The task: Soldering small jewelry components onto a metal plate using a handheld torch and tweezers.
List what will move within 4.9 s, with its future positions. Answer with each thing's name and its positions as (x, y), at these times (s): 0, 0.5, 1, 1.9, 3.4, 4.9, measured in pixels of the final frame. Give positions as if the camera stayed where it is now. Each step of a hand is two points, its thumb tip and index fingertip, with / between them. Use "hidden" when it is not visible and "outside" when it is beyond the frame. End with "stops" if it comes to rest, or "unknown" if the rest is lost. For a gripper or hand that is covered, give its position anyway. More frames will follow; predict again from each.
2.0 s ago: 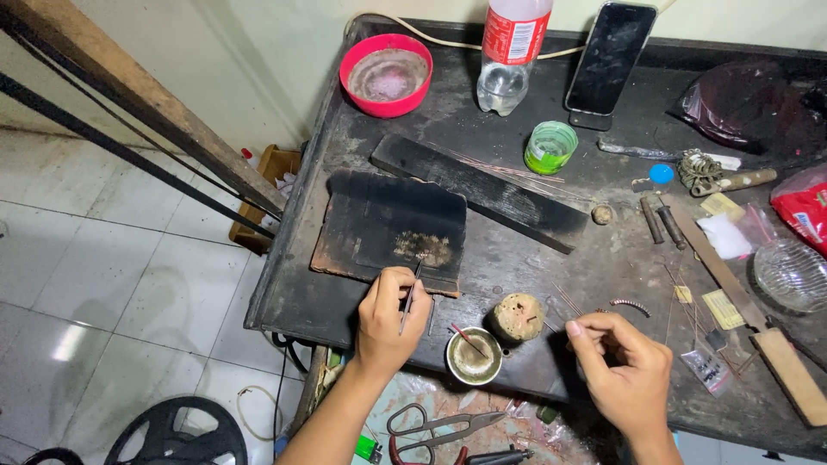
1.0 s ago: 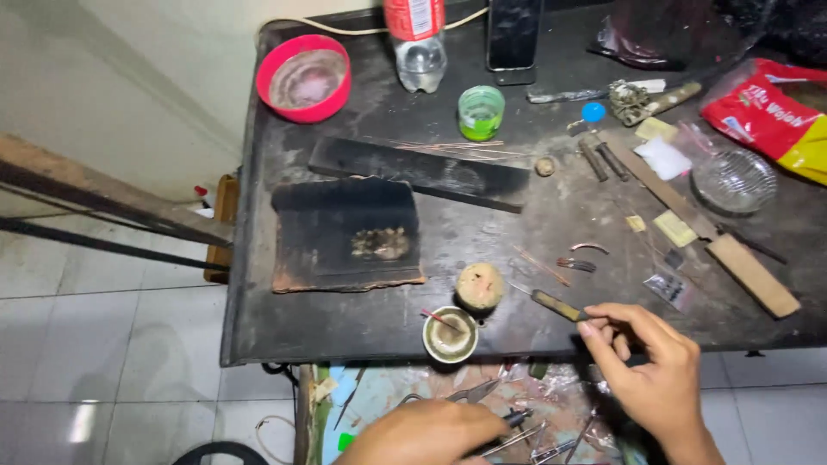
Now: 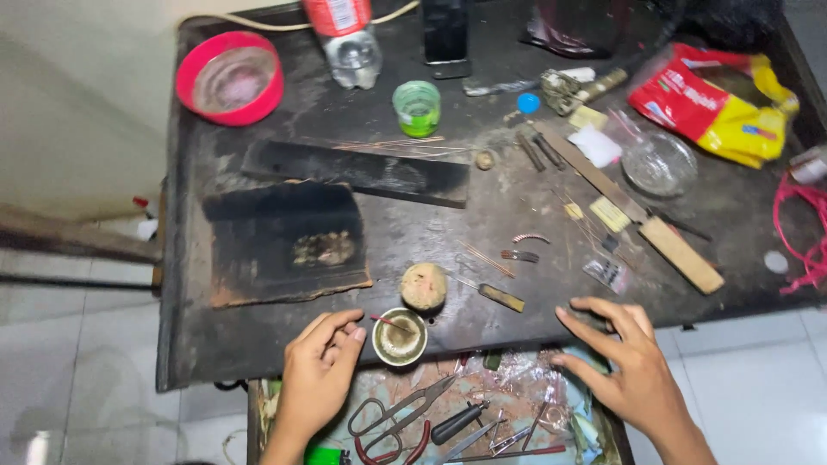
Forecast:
small red-handled brush: (392, 324) (388, 324) (381, 330) (393, 338) (388, 341) (312, 319)
wooden-handled soldering pick: (494, 294) (494, 294) (494, 294) (494, 294) (494, 294) (466, 262)
left hand: (355, 330)/(362, 316) (358, 331)/(367, 319) (360, 331)/(368, 330) (363, 342)/(371, 344) (355, 344)/(365, 348) (290, 334)/(302, 339)
right hand: (555, 364)/(553, 316) (584, 349)/(581, 345) (677, 300)/(631, 341) (521, 405)/(512, 395) (527, 381)/(533, 371) (481, 278)/(474, 280)

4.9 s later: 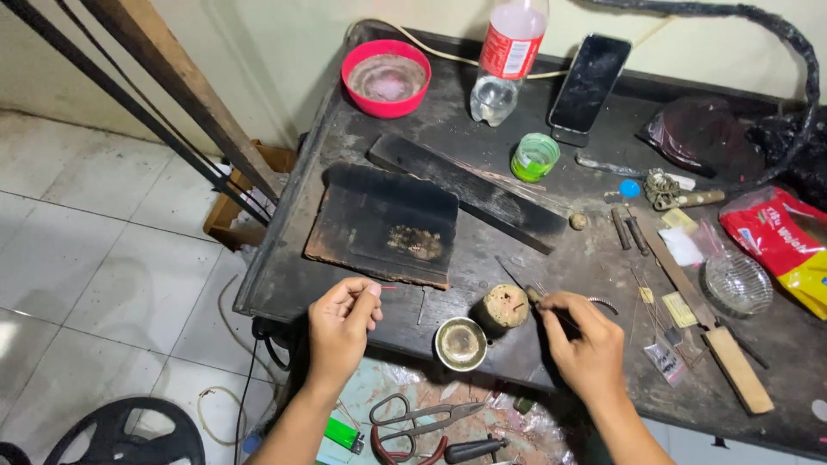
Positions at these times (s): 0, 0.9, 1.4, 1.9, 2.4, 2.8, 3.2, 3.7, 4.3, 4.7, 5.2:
small red-handled brush: (390, 287) (395, 240) stops
left hand: (374, 289)/(382, 298) (370, 245)/(376, 246) (371, 242)/(376, 241) stops
right hand: (549, 308)/(543, 308) (440, 242)/(440, 227) (434, 242)/(433, 231) stops

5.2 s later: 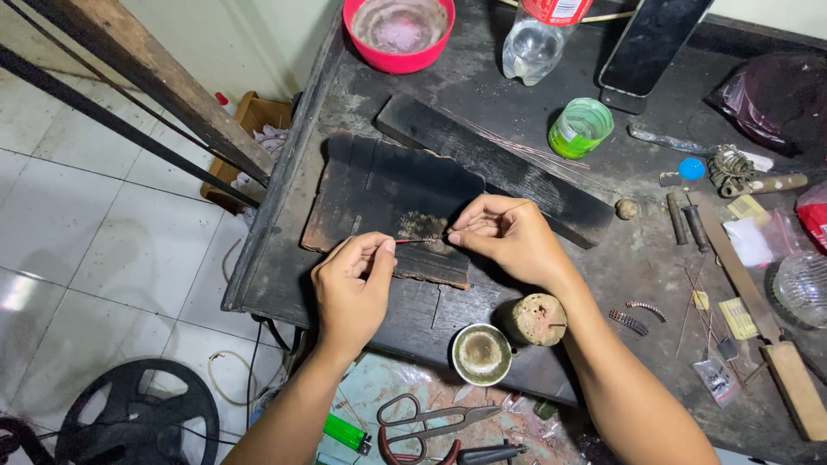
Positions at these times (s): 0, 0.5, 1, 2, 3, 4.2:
small red-handled brush: (411, 240) (412, 241) (411, 254) (411, 280) (485, 342) (409, 243)
thin solder wire: (468, 227) (465, 231) (465, 232) (475, 222) (526, 212) (468, 234)
right hand: (452, 242)/(454, 227) (452, 242)/(454, 227) (454, 242)/(455, 228) (460, 235)/(462, 218) (483, 219)/(491, 211) (456, 243)/(461, 226)

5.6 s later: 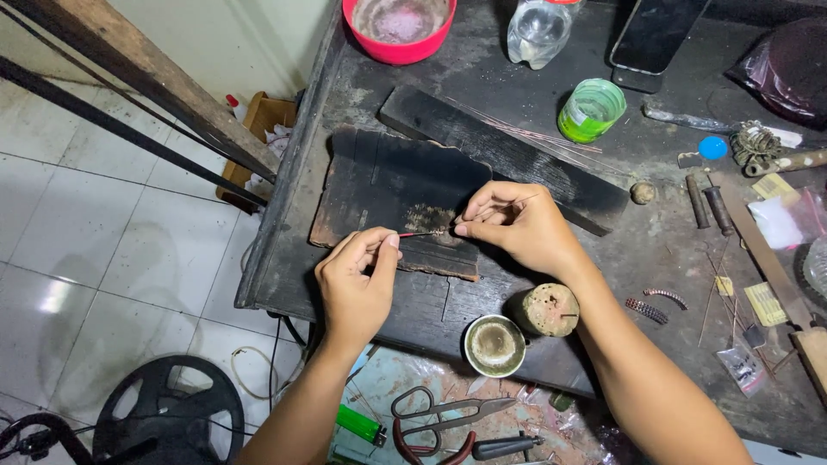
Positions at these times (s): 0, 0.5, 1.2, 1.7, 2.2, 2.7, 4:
small red-handled brush: (415, 234) (414, 233) (414, 232) (414, 230) (414, 236) (472, 342) (450, 290)
small round flux bowl: (495, 346) (495, 346) (495, 346) (495, 346) (495, 346) (495, 346) (450, 298)
thin solder wire: (470, 223) (471, 224) (471, 223) (472, 219) (475, 215) hidden (657, 452)
left hand: (389, 237)/(393, 233) (388, 238)/(393, 235) (388, 237)/(393, 233) (389, 237)/(392, 232) (387, 240)/(393, 237) (451, 339)/(456, 338) (477, 349)/(473, 278)
right hand: (458, 234)/(464, 218) (459, 234)/(463, 217) (460, 233)/(465, 217) (461, 228)/(468, 214) (463, 227)/(471, 211) (623, 328)/(650, 312) outside/(681, 456)

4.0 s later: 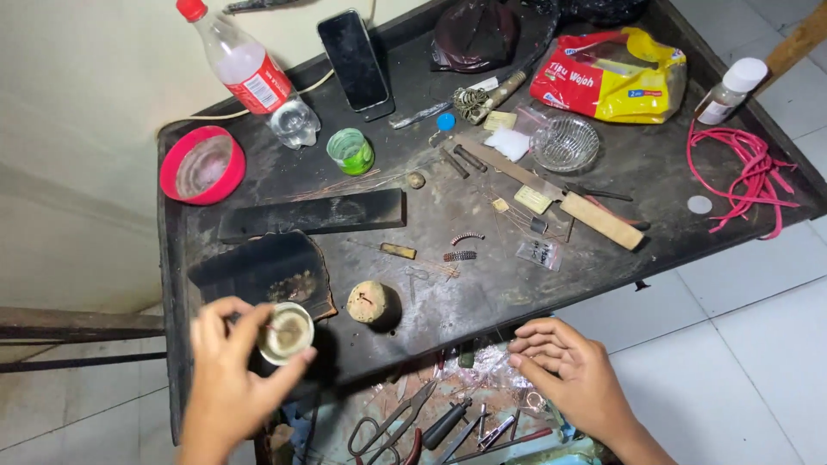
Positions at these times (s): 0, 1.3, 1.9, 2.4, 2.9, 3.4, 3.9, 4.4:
small red-handled brush: (279, 328) (427, 203) stops
small round flux bowl: (286, 333) (433, 210) stops
thin solder wire: (505, 347) (507, 300) (515, 314) stops
handheld gas torch: hidden hidden hidden hidden (161, 344) (108, 352) outside (292, 443)
light blue tool drawer: (433, 411) (433, 411) (433, 411) (415, 388) (435, 379) (424, 376) (424, 391) (424, 391)
left hand: (310, 356)/(276, 312) (321, 374)/(312, 387) unknown
right hand: (512, 363)/(514, 339) (520, 340)/(523, 319) unknown

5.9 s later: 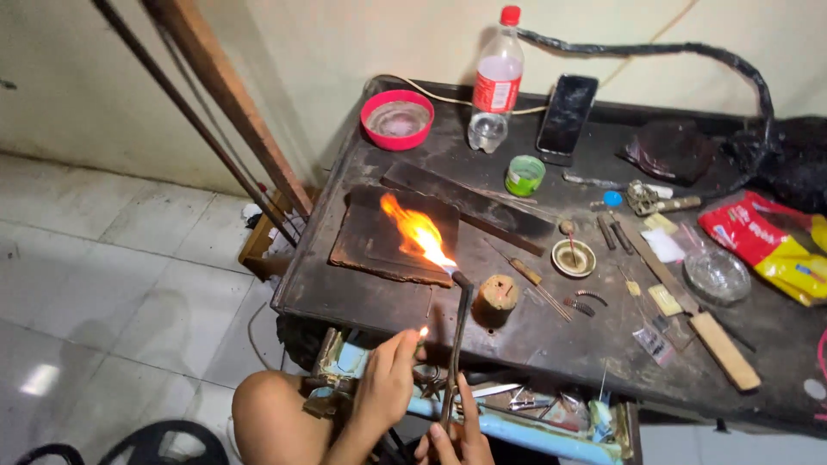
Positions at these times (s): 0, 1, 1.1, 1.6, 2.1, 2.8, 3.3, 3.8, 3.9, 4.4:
wooden-handled soldering pick: (521, 267) (521, 267) (521, 267) (522, 265) (494, 245) (474, 246) (475, 247) (473, 247) stops
handheld gas torch: (456, 359) (370, 335) (375, 336) (385, 332) (387, 332) (393, 331) (393, 330) (387, 328) (381, 329) (390, 328)
green lighter: (419, 349) (373, 347) stops
left hand: (413, 333)/(419, 363) (373, 375)/(360, 356) (378, 378)/(368, 361) (386, 379)/(384, 366) (385, 379)/(380, 366) (390, 375)/(389, 361) (393, 372)/(385, 362) (386, 375)/(382, 365) (383, 374)/(377, 365) (385, 374)/(383, 360)
right hand: (434, 426)/(464, 374) (395, 463)/(387, 448) (423, 464)/(403, 435) (520, 270)/(523, 256) (491, 245)/(490, 235) (477, 247)/(477, 239) (480, 246)/(481, 238) (478, 246)/(479, 238) (478, 247)/(479, 238) (472, 252)/(473, 244)

